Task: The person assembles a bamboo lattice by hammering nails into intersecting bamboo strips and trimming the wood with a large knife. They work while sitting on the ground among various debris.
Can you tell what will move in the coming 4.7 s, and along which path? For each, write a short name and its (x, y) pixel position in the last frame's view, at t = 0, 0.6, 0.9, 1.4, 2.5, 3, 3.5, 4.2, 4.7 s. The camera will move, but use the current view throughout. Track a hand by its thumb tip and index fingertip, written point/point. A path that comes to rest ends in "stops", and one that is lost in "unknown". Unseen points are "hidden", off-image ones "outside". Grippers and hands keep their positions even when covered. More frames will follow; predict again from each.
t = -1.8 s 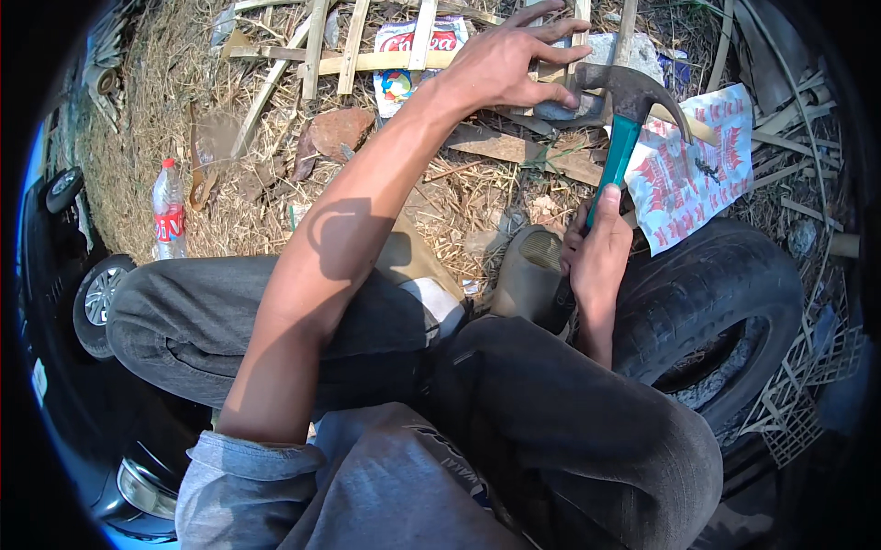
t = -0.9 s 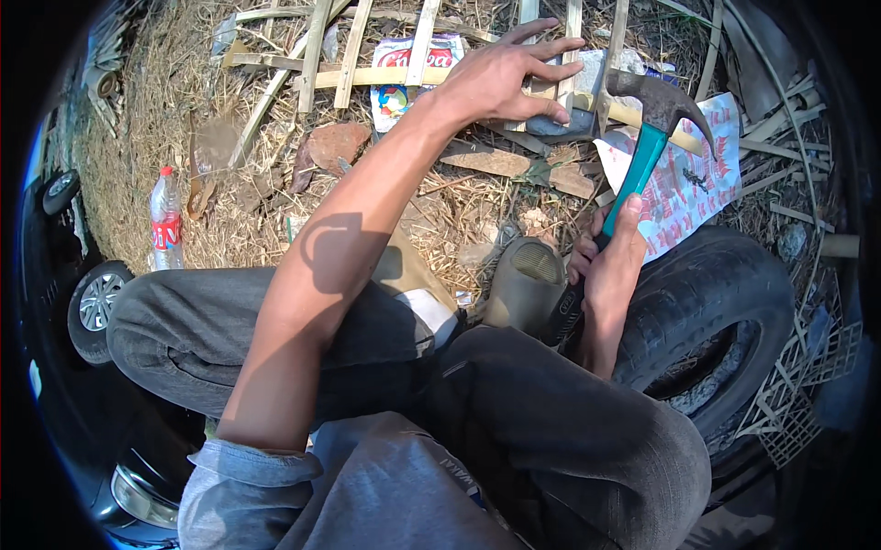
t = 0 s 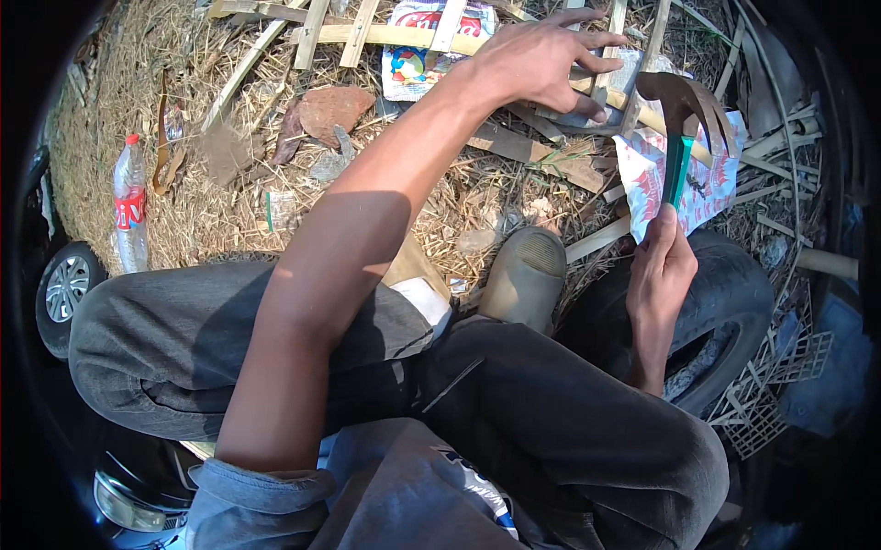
claw hammer with teal and black handle: (677, 162) (675, 162) (669, 165) (638, 166) (705, 234) (662, 233) (679, 176) (688, 179) (640, 137)
bamboo lattice panel: (452, 22) (459, 29) (456, 27) (458, 23) outside outside outside outside outside
left hand: (598, 119)/(615, 68) (588, 111)/(610, 81) (586, 111)/(608, 81) (601, 121)/(622, 71) (592, 105)/(506, 73) (584, 70)/(503, 62) (566, 58)/(498, 58) (429, 7)/outside (509, 44)/outside
right hand: (672, 212)/(646, 241) (668, 209)/(644, 244) (664, 209)/(636, 242) (645, 211)/(614, 242) (686, 248)/(644, 261) (638, 267)/(593, 269) (676, 200)/(639, 226) (681, 197)/(636, 215) (617, 156)/(613, 170)

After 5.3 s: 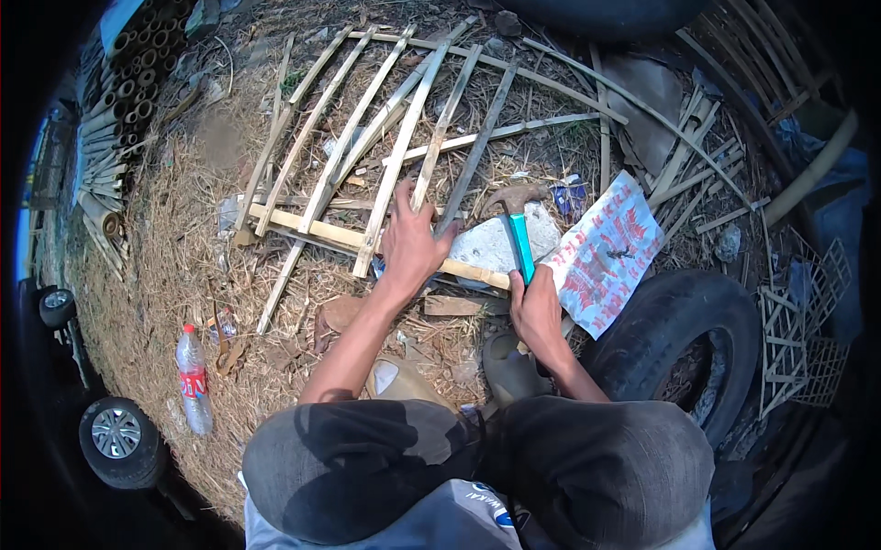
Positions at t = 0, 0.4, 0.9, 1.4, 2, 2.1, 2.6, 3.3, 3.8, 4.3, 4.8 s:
claw hammer with teal and black handle: (523, 250) (511, 250) (517, 227) (511, 224) (521, 256) stops
bamboo lattice panel: (392, 144) (384, 141) (383, 133) (382, 141) (382, 141) (382, 141) (382, 141) (382, 141) (382, 141) (382, 141) (375, 169)
large knife with black handle: hidden hidden hidden hidden hidden hidden hidden hidden (612, 67) (565, 90) (518, 198)
left hand: (453, 226)/(431, 220) (440, 225)/(413, 213) (478, 242)/(463, 211) (486, 249)/(473, 219) (573, 151)/(565, 137) (575, 120)/(562, 108) (554, 118)/(556, 91) (564, 123)/(563, 105) (571, 111)/(561, 87) (495, 175)/(489, 167) (412, 230)/(400, 224)
right hand: (515, 276)/(530, 276) (488, 295)/(526, 265) (485, 259)/(513, 231) (491, 251)/(514, 219) (575, 143)/(585, 143) (584, 115)/(592, 120) (585, 56)/(592, 61) (595, 40)/(610, 52) (578, 68)/(576, 95) (553, 119)/(541, 150) (508, 258)/(522, 275)

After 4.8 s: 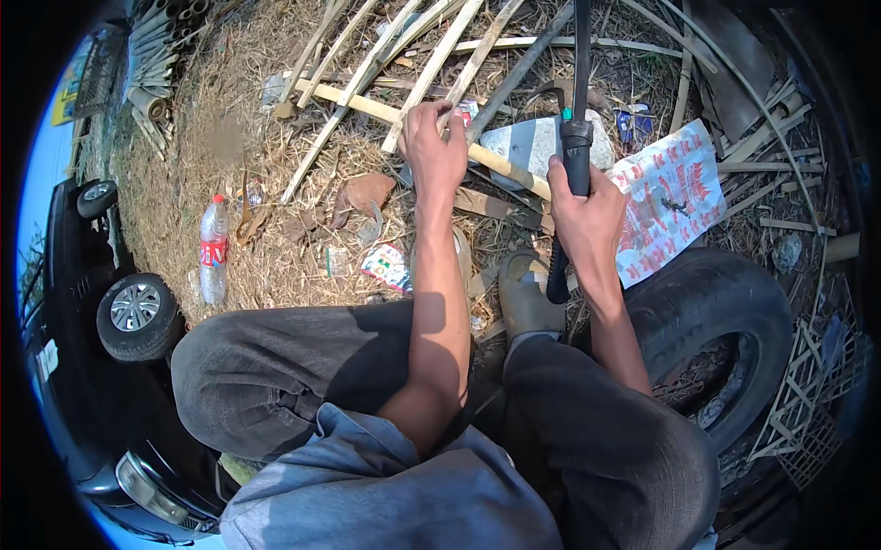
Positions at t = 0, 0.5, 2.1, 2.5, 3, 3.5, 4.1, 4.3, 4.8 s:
claw hammer with teal and black handle: (563, 179) (563, 179) (563, 179) (563, 179) (563, 179) (563, 179) (589, 152) (620, 116) (640, 140)
bamboo lattice panel: (438, 58) (447, 50) (141, 38) (220, 104) (228, 125) (318, 94) (333, 113) (344, 124) (351, 121)
large knife with black handle: (580, 103) (598, 153) (588, 116) (550, 90) (515, 85) (535, 88) (628, 110) (645, 82) (577, 167)
left hand: (458, 114)/(447, 107) (481, 106)/(437, 94) unknown
right hand: (554, 163)/(567, 189) (552, 207)/(574, 219) (564, 206)/(586, 203) (537, 167)/(561, 157) (502, 144)/(532, 149) (534, 167)/(559, 166) (595, 171)/(609, 174) (624, 135)/(636, 139) (583, 226)/(572, 255)

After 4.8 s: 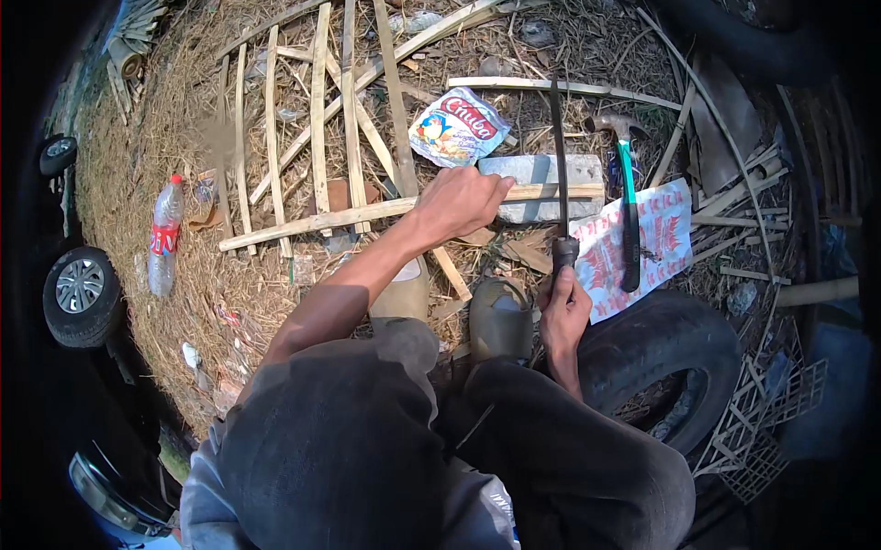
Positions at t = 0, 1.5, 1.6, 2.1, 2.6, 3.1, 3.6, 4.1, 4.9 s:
bamboo lattice panel: (330, 117) (325, 105) (324, 103) (323, 82) (327, 95) (323, 87) (309, 71) (287, 60) (263, 43)
large knife with black handle: (563, 206) (538, 173) (539, 171) (536, 176) (532, 167) (531, 165) (523, 162) (554, 154) (552, 178)
left hand: (509, 185)/(485, 194) (494, 145)/(470, 165) (493, 145)/(470, 165) (484, 145)/(472, 139) (495, 140)/(484, 149) (441, 103)/(413, 102) (421, 95)/(406, 104) (444, 81)/(431, 89) (465, 130)/(448, 138)
right hand: (563, 265)/(545, 290) (539, 234)/(526, 267) (538, 231)/(527, 267) (537, 230)/(528, 268) (535, 231)/(529, 272) (534, 231)/(526, 270) (528, 227)/(523, 268) (548, 220)/(539, 258) (547, 251)/(532, 283)

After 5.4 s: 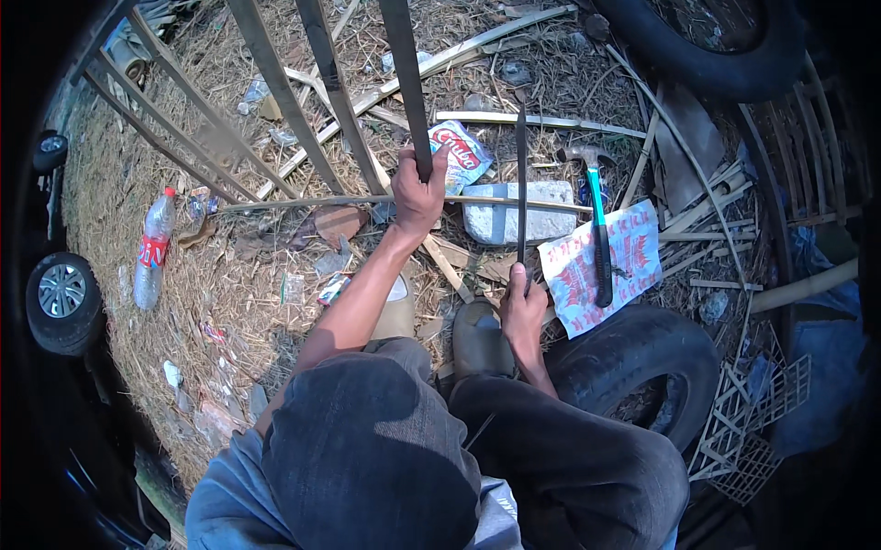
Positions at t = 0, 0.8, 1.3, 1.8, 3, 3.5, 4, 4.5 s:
bamboo lattice panel: (286, 96) (257, 138) (244, 323) (243, 330) (233, 355) (226, 360) (213, 358) (206, 334)
large knife with black handle: (522, 206) (523, 226) (512, 217) (513, 216) (538, 221) (535, 219) (519, 207) (553, 211)
left hand: (444, 151)/(426, 160) (433, 199)/(425, 192) (474, 282)/(460, 264) (494, 212)/(471, 198) (471, 216)/(477, 209) (467, 219)/(475, 206) (469, 217)/(477, 206) (467, 211)/(477, 202)
right hand: (517, 264)/(506, 298) (510, 276)/(503, 300) (511, 282)/(503, 304) (519, 279)/(508, 309) (549, 253)/(519, 282) (550, 238)/(517, 277) (534, 237)/(513, 277) (549, 245)/(525, 278)

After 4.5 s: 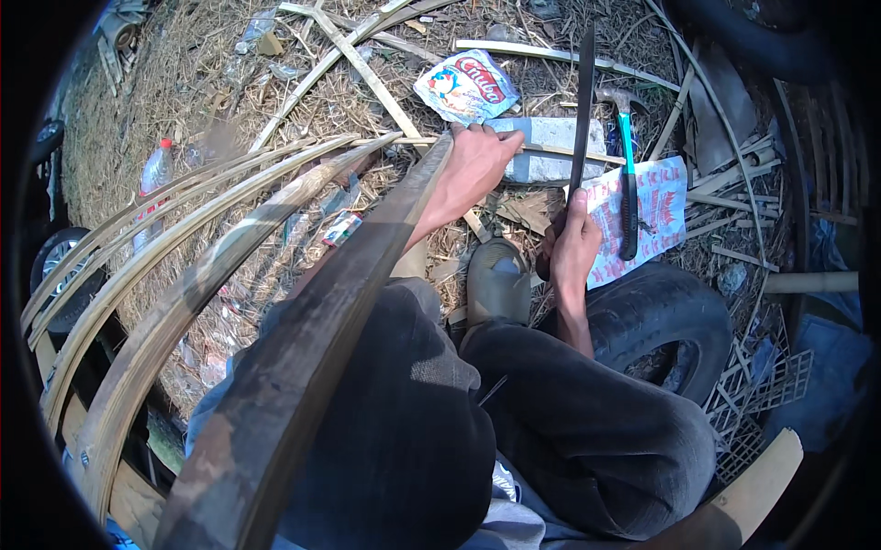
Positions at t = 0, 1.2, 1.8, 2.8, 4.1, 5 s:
bamboo lattice panel: (200, 289) (230, 303) (221, 313) (201, 292) (247, 307) (235, 315)
large knife with black handle: (580, 151) (614, 132) (641, 122) (672, 121) (548, 151) (554, 150)
right hand: (574, 188)/(545, 221) (590, 191)/(556, 223) (614, 196)/(571, 224) (623, 191)/(578, 221) (556, 180)/(533, 211) (563, 176)/(538, 220)

